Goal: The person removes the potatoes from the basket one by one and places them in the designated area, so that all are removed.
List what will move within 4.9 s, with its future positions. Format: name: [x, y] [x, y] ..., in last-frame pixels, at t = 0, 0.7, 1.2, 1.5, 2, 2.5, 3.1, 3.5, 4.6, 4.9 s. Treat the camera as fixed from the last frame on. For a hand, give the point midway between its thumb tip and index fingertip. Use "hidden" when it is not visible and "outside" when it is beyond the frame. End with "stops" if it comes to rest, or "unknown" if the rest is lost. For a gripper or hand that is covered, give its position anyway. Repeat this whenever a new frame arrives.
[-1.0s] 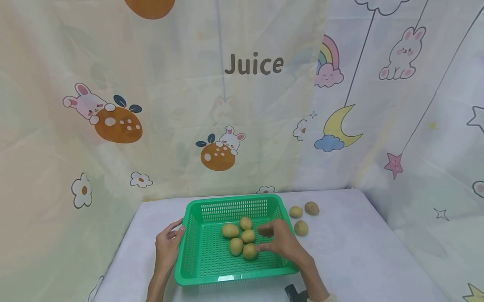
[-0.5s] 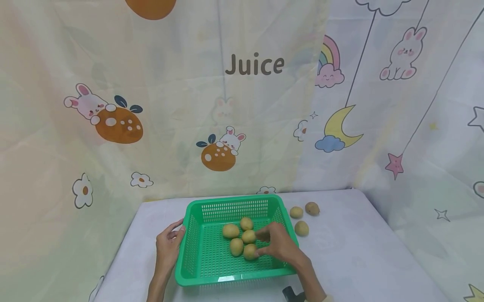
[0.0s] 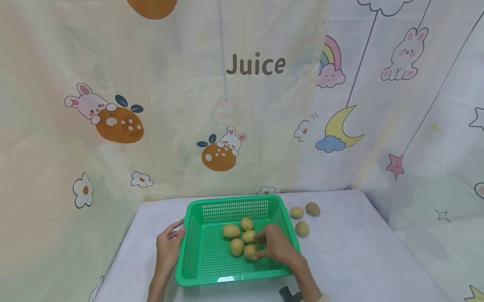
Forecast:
right hand: [253, 251] [251, 256] [252, 259] [253, 261] [254, 261] [253, 259] [251, 251] [249, 251] [250, 246] [250, 245]

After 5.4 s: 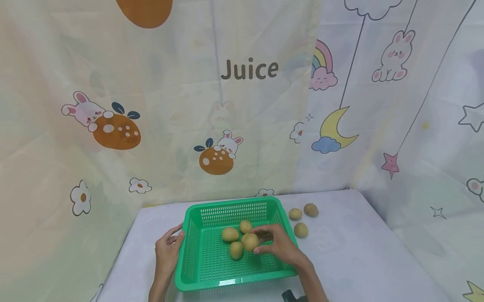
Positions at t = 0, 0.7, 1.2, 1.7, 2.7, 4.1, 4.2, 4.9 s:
round yellow-brown potato: [250, 242] [254, 240] [255, 240] [259, 237] [268, 233] [281, 228] [282, 228] [288, 226]
right hand: [253, 243] [255, 242] [257, 241] [261, 238] [270, 233] [285, 227] [286, 227] [292, 226]

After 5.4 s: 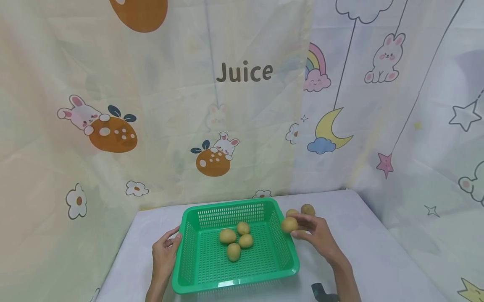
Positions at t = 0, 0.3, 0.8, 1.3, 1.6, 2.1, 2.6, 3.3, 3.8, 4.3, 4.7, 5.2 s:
round yellow-brown potato: [290, 226] [293, 225] [298, 225] [303, 225] [306, 225] [308, 226] [311, 226] [316, 227] stops
right hand: [293, 225] [296, 225] [302, 225] [307, 225] [309, 226] [311, 226] [315, 226] stops

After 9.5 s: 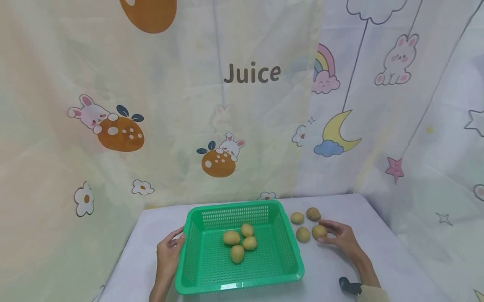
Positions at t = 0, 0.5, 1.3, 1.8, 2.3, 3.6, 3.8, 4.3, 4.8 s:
right hand: [322, 230] [323, 230] [325, 211] [305, 214] [283, 224] [256, 241] [256, 243] [257, 237] [253, 227]

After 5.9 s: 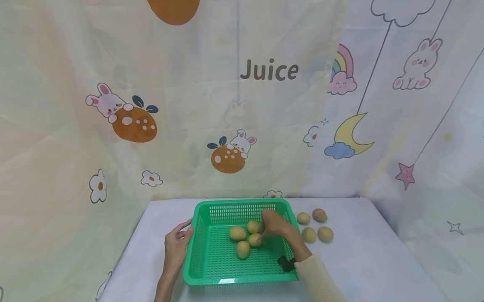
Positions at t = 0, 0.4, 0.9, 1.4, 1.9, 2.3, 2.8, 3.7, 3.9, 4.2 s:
small oval yellow potato: [256, 240] [255, 241] [255, 240] [255, 241] [255, 242] [256, 242] [255, 235] [273, 222] [280, 221] [287, 222]
right hand: [264, 239] [260, 241] [259, 239] [260, 245] [259, 245] [261, 246] [259, 238] [277, 225] [283, 224] [291, 224]

